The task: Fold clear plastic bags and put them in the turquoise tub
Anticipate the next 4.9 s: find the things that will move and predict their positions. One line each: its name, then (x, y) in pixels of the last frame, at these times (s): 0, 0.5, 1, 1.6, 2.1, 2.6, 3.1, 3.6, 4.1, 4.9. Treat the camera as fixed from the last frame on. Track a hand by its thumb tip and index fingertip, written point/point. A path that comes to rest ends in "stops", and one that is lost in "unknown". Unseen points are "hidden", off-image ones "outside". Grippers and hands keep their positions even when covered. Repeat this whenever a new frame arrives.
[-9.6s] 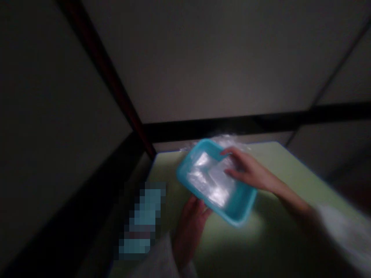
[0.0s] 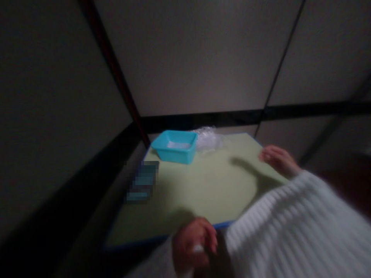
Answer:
clear plastic bag: hidden hidden hidden hidden (204, 148) (197, 166) (200, 171) (207, 184) (212, 180) (209, 184)
left hand: (197, 208)/(193, 197) (177, 173)/(176, 166) (189, 169)/(194, 161) (186, 169)/(188, 160) (186, 170)/(190, 162) (189, 176)/(197, 163) (194, 174)/(196, 178) (190, 163)/(191, 169) (187, 166)/(188, 170) (186, 170)/(186, 166)
right hand: (267, 151)/(260, 160) (243, 202)/(243, 207) (193, 160)/(190, 153) (198, 157)/(197, 157) (205, 163)/(202, 155) (206, 186)/(200, 184) (211, 173)/(206, 166) (216, 165)/(219, 164) (229, 154)/(232, 153) (214, 171)/(212, 175)

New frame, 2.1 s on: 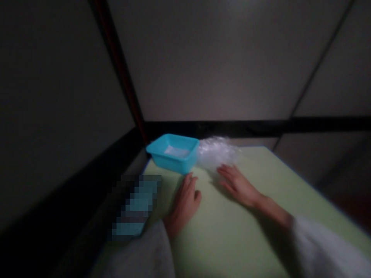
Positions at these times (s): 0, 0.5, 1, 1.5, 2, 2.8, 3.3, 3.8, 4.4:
clear plastic bag: (219, 164) (211, 189) (215, 196) (227, 222) (231, 212) (227, 217) (229, 218) (234, 218) (233, 224)
left hand: (195, 191)/(200, 180) (199, 200)/(210, 184) (207, 200)/(209, 206) (203, 187)/(203, 194) (197, 187)/(198, 192) (195, 191)/(195, 185) (194, 190)/(193, 183) (210, 217)/(219, 205) (216, 216)/(221, 205)
right hand: (220, 184)/(215, 173) (224, 223)/(215, 217) (229, 200)/(223, 190) (239, 194)/(242, 192) (253, 176)/(257, 175) (236, 201)/(232, 206) (244, 211)/(259, 220) (242, 196)/(253, 203) (230, 200)/(223, 194)

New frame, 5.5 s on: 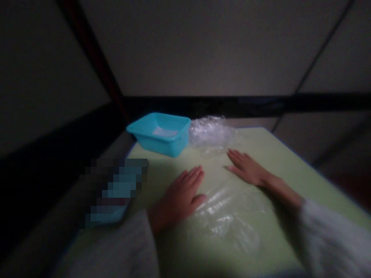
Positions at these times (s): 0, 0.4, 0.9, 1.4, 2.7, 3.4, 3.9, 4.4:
clear plastic bag: (223, 202) (225, 204) (224, 202) (223, 202) (221, 208) (217, 205) (229, 209) (231, 212)
left hand: (204, 196)/(205, 175) (220, 194)/(219, 175) (211, 202)/(211, 179) (209, 204)/(209, 178) (204, 218)/(204, 181) (202, 197)/(208, 191) (210, 210)/(223, 202) (173, 171)/(223, 203)
right hand: (227, 168)/(227, 153) (220, 173)/(216, 159) (226, 166)/(224, 155) (226, 168)/(223, 152) (265, 272)/(219, 222) (259, 242)/(258, 253) (248, 220)/(252, 220) (241, 160)/(231, 167)

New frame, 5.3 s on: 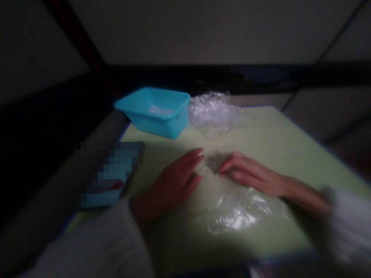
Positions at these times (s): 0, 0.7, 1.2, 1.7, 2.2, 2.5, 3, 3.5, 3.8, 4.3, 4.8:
clear plastic bag: (231, 195) (225, 180) (215, 171) (212, 168) (213, 165) (216, 168) (215, 168) (211, 169) (214, 170) (217, 175) (224, 181)
left hand: (199, 176)/(204, 156) (198, 184)/(204, 162) (191, 172)/(192, 155) (189, 169)/(189, 153) unknown
right hand: (233, 177)/(223, 178) (244, 155)/(253, 160) (246, 190)/(242, 185) (247, 187)/(238, 180) (258, 174)/(240, 164) (255, 171)/(242, 165) (226, 201)/(224, 205) (229, 189)/(222, 183) (231, 206)/(215, 202) (259, 218)/(240, 214) (243, 173)/(241, 172)

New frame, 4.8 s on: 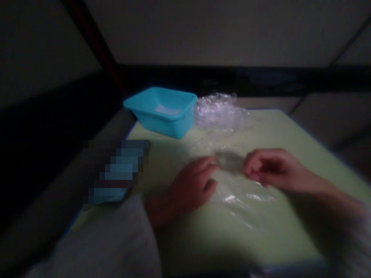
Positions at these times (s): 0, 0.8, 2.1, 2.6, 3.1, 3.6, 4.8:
clear plastic bag: (228, 183) (220, 183) (222, 178) (226, 175) (217, 173) (218, 173) (227, 182)
left hand: (214, 182)/(220, 169) (216, 194)/(215, 164) (214, 200)/(210, 163) (213, 192)/(216, 167) (232, 247)/(237, 196) (233, 251)/(239, 197) (227, 224)/(229, 184)
right hand: (249, 176)/(247, 174) (225, 202)/(219, 158) (255, 231)/(243, 228) (245, 165)/(237, 157) (228, 173)/(219, 152) (226, 165)/(227, 146) (229, 164)/(223, 149)

